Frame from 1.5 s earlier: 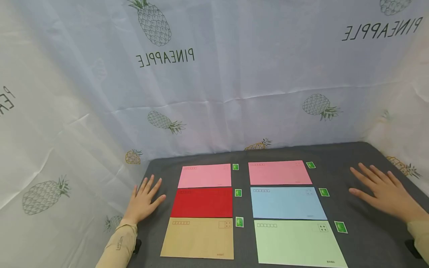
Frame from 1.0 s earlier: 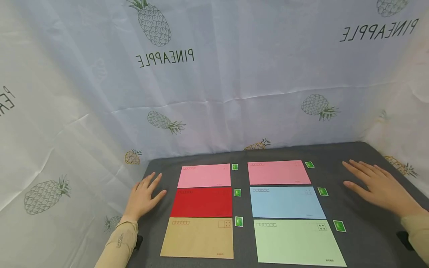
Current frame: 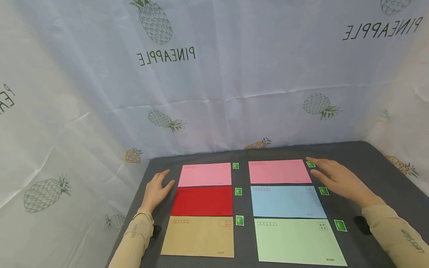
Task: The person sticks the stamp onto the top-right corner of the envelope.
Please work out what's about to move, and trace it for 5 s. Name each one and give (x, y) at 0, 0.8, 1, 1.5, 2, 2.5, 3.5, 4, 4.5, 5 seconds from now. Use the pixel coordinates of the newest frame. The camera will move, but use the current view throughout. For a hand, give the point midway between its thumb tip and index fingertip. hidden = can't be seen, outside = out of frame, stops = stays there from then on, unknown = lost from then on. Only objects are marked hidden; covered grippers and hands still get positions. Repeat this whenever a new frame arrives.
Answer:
left hand: (170, 178) (177, 177) (179, 179) stops
right hand: (313, 168) (279, 167) (272, 168) (255, 168) (245, 167) (245, 164) (238, 168) (235, 170) (237, 167) (234, 165)

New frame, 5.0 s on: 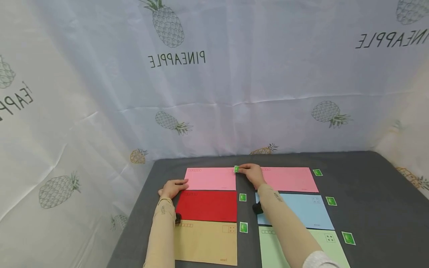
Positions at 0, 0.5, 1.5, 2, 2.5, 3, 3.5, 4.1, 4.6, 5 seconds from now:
green postage stamp: (237, 169) (233, 171) (227, 173) stops
right hand: (239, 169) (235, 169) (230, 170) (231, 170) (229, 171) (227, 171) (227, 172) (227, 172) (227, 167) (230, 163)

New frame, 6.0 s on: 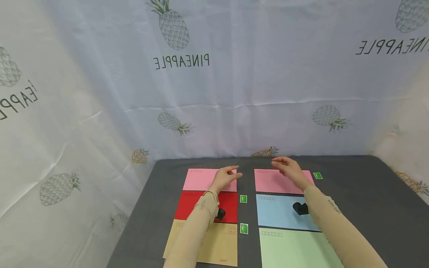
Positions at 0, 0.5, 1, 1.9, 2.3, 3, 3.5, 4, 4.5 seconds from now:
green postage stamp: (318, 176) (318, 176) (318, 176) (318, 176) (317, 174) (319, 175) (309, 170) (301, 171) (299, 172)
left hand: (241, 171) (256, 175) (260, 179) (263, 183) stops
right hand: (274, 163) (292, 167) (315, 167) (322, 172) (322, 174) (325, 174) (317, 167) (308, 168) (306, 170)

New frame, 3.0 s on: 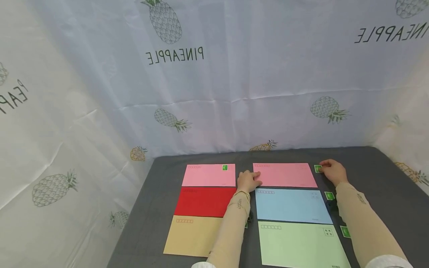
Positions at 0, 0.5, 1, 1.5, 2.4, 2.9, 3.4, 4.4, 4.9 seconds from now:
green postage stamp: (318, 169) (308, 164) (300, 165) stops
right hand: (324, 167) (316, 161) (307, 162) (305, 164) (303, 167) (303, 167) (304, 166) (304, 162) (298, 158)

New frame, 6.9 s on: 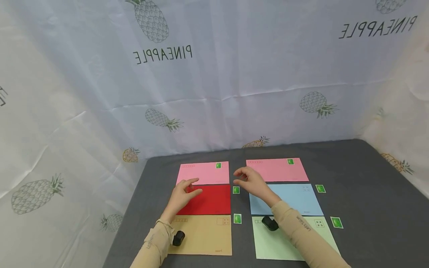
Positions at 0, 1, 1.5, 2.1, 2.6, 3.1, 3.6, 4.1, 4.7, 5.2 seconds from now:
green postage stamp: (236, 190) (236, 190) (236, 190) (236, 190) (237, 190) (237, 190) (237, 190) (234, 188) (225, 188) (219, 188)
left hand: (199, 186) (176, 198) (176, 200) stops
right hand: (234, 180) (237, 190) (236, 190) (237, 191) (237, 192) (239, 192) (239, 190) (236, 188) (227, 186) (221, 187)

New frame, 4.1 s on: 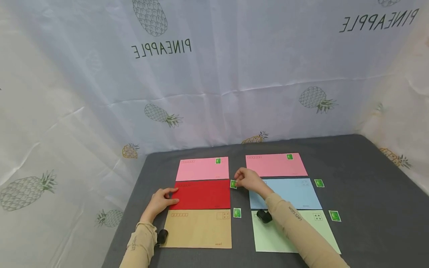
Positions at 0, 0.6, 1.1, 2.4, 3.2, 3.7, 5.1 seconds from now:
green postage stamp: (233, 184) (224, 183) (218, 183) stops
right hand: (236, 183) (226, 181) (220, 182) (220, 183) (219, 185) (219, 186) (219, 183)

